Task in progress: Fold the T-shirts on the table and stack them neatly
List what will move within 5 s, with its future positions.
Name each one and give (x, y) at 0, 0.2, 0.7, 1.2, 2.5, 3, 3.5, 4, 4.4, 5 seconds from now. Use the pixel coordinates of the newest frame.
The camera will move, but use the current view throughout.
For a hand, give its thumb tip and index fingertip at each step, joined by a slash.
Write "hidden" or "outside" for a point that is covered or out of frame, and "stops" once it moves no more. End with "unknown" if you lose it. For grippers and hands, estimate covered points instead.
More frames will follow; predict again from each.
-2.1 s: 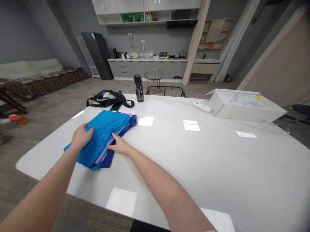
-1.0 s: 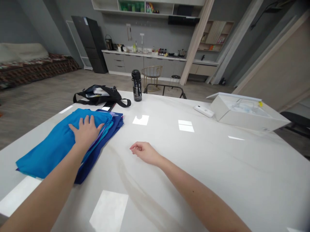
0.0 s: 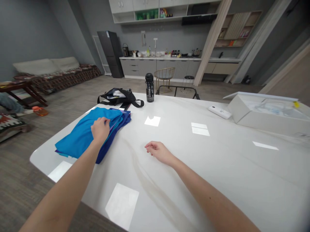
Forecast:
bright blue T-shirt with logos: (85, 132) (92, 130) (144, 136) (199, 160) (204, 162) (222, 171) (230, 170) (217, 166) (211, 166) (215, 178)
left hand: (109, 120)/(109, 121) (121, 121)/(122, 122) (153, 147)/(158, 133) (179, 152)/(177, 148) (199, 174)/(197, 165) (180, 151)/(180, 152) (193, 158)/(193, 149) (185, 151)/(183, 149) (177, 141)/(175, 141) (200, 163)/(192, 153)
right hand: (147, 148)/(144, 148) (142, 144)/(141, 134) (186, 150)/(182, 147) (277, 165)/(270, 160) (201, 169)/(198, 170) (255, 156)/(248, 161) (201, 173)/(198, 170) (235, 163)/(228, 165) (256, 159)/(244, 158) (266, 169)/(255, 173)

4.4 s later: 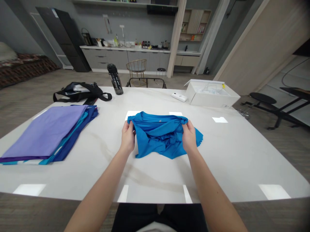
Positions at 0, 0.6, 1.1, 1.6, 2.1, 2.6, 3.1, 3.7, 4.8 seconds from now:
bright blue T-shirt with logos: (160, 134) (166, 142) (163, 142) (166, 140) (157, 144) (156, 111) (146, 148) (149, 135) (146, 140)
left hand: (133, 121)/(135, 122) (158, 136)/(154, 131) (153, 123)/(154, 121) (141, 119)/(143, 115) (103, 95)/(107, 87) unknown
right hand: (184, 122)/(181, 123) (187, 126)/(184, 131) (174, 141)/(178, 133) (194, 135)/(191, 136) (229, 119)/(220, 110) unknown

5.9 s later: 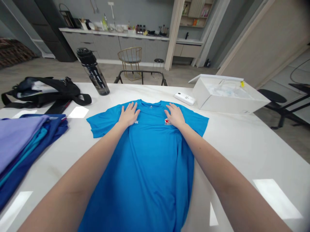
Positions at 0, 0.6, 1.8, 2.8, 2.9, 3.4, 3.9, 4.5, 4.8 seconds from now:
bright blue T-shirt with logos: (150, 151) (142, 171) (151, 196) (154, 202) (153, 203) (152, 199) (153, 203) (151, 205) (152, 199)
left hand: (140, 111)/(137, 105) (155, 208)/(159, 188) outside outside outside outside outside outside outside
right hand: (165, 111)/(166, 106) (177, 192)/(174, 187) outside outside outside outside outside outside outside

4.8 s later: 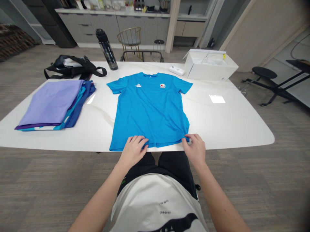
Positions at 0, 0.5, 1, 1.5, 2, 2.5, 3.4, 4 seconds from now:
left hand: (147, 145)/(149, 141) (139, 145)/(140, 141) (125, 148)/(127, 143) (117, 144)/(120, 140) (118, 148)/(121, 143) (115, 144)/(117, 141) (115, 147)/(118, 144) (98, 145)/(104, 139)
right hand: (185, 138)/(184, 136) (192, 138)/(190, 134) (197, 139)/(197, 135) (197, 140)/(198, 137) (194, 141)/(195, 140) (203, 141)/(203, 136) (197, 142)/(197, 139) (203, 142)/(202, 138)

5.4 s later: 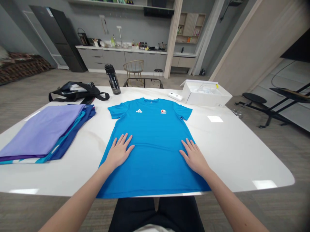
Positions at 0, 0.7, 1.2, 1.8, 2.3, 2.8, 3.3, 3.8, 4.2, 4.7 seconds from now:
bright blue T-shirt with logos: (152, 137) (151, 137) (151, 132) (151, 130) (151, 130) (151, 132) (151, 132) (150, 131) (150, 131) (152, 134)
left hand: (133, 146)/(133, 136) (136, 106)/(133, 102) (142, 100)/(138, 98) (146, 100)/(144, 98) (146, 100)/(144, 97) (134, 104)/(131, 103) (133, 102)/(129, 100) (135, 102)/(130, 100) (141, 106)/(138, 101) (146, 123)/(142, 117)
right hand: (180, 151)/(181, 141) (164, 106)/(168, 103) (158, 99)/(161, 98) (153, 99)/(153, 101) (156, 97)/(158, 97) (173, 104)/(178, 104) (173, 104)/(177, 102) (163, 103)/(168, 101) (163, 104)/(165, 100) (165, 122)/(167, 117)

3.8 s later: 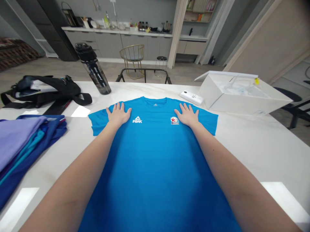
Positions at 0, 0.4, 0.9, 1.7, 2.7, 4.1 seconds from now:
bright blue T-shirt with logos: (155, 155) (155, 158) (158, 169) (160, 188) (161, 202) (156, 152)
left hand: (130, 108)/(123, 104) (140, 117)/(136, 108) (149, 155)/(142, 139) outside/(150, 199) outside (180, 103)/(178, 101)
right hand: (175, 110)/(180, 105) (175, 113)/(177, 106) (182, 150)/(183, 137) (204, 223)/(202, 189) outside (215, 116)/(216, 117)

